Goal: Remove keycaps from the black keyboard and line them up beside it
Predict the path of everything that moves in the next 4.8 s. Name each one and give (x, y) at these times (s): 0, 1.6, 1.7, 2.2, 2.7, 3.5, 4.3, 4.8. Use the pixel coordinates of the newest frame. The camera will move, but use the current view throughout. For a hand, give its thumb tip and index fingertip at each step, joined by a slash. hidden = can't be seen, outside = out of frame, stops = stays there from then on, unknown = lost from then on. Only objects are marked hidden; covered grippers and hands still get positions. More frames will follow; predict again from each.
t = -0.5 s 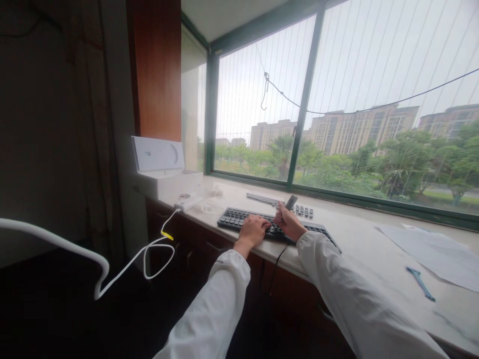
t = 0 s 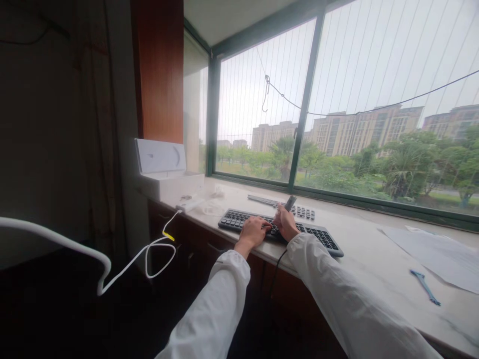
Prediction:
dark-handled keycap puller: (288, 206) (280, 204) (284, 205) (289, 204) (284, 204) (280, 207) (278, 209) (273, 210)
right hand: (277, 201)/(283, 213) (272, 201)/(274, 209) (273, 201)/(276, 210) (280, 199)/(283, 210) (274, 201)/(279, 211) (268, 205)/(274, 215) (266, 207)/(273, 219) (261, 211)/(271, 221)

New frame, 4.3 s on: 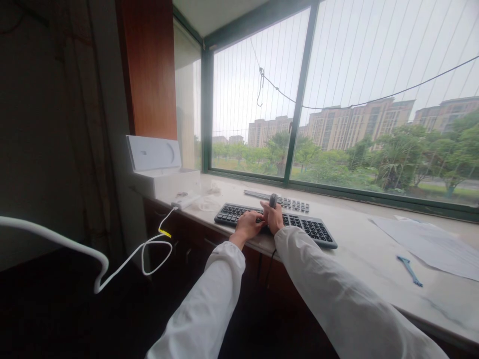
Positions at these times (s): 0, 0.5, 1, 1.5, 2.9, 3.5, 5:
dark-handled keycap puller: (272, 202) (268, 204) (271, 202) (274, 202) (260, 209) (263, 205) (299, 211)
small black keycap: hidden hidden hidden hidden (249, 208) (249, 210) (262, 196)
left hand: (266, 222)/(266, 220) (265, 222)/(266, 221) (265, 223)/(264, 220) (266, 223)/(265, 220) (253, 210)/(253, 206) (253, 211)/(253, 207) (264, 201)/(263, 200)
right hand: (260, 201)/(268, 213) (256, 205)/(266, 215) (258, 203)/(266, 214) (260, 202)/(268, 214) (257, 210)/(258, 213) (260, 206)/(258, 210) (304, 212)/(303, 215)

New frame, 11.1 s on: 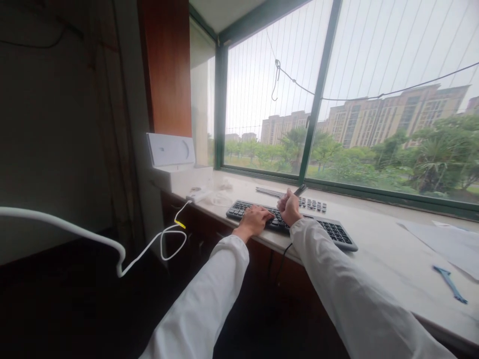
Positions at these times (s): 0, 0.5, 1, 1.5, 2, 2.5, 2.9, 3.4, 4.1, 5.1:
dark-handled keycap puller: (297, 193) (295, 195) (293, 196) (284, 195) (282, 194) (279, 197) (278, 199) (278, 205) (277, 213) (278, 212)
left hand: (272, 216)/(274, 218) (272, 217)/(275, 219) (271, 218)/(274, 219) (270, 218)/(273, 218) (273, 217)/(273, 216) (272, 219)/(273, 217) (273, 219)/(272, 217) (270, 215)/(270, 214) (267, 210)/(265, 210) (269, 216)/(268, 211)

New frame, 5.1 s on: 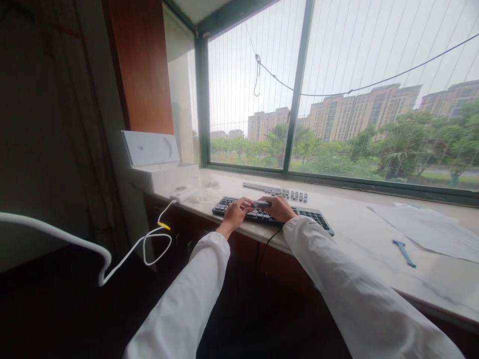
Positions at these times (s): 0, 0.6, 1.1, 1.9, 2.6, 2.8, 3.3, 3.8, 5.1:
dark-handled keycap puller: (262, 204) (262, 205) (262, 205) (260, 205) (260, 203) (264, 200) (313, 194) (318, 200) (315, 201)
left hand: (254, 209)/(253, 205) (253, 209)/(254, 205) (252, 209)/(253, 205) (251, 209)/(252, 205) (249, 208)/(251, 203) (249, 207)/(251, 203) (250, 207)/(251, 204) (250, 207)/(250, 204) (262, 191)/(258, 188)
right hand: (260, 206)/(258, 204) (257, 210)/(258, 205) (257, 209)/(258, 206) (257, 208)/(257, 206) (263, 206)/(257, 202) (271, 201)/(263, 197) (313, 197)/(317, 199) (314, 203)/(322, 206) (316, 201)/(319, 208)

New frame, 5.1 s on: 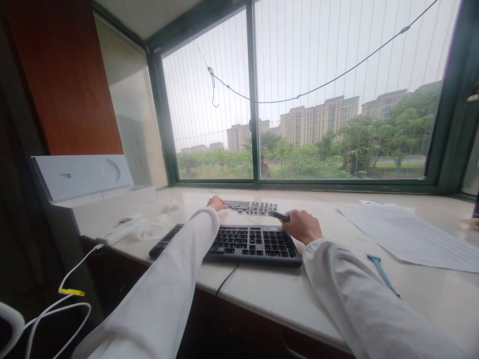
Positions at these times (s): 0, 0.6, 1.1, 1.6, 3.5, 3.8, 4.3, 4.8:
dark-handled keycap puller: (280, 216) (279, 216) (279, 217) (280, 216) (219, 206) (221, 208) (225, 211) hidden
right hand: (280, 217)/(286, 224) (282, 217)/(285, 224) (282, 217)/(284, 224) (283, 218)/(285, 225) (210, 200)/(214, 215) unknown

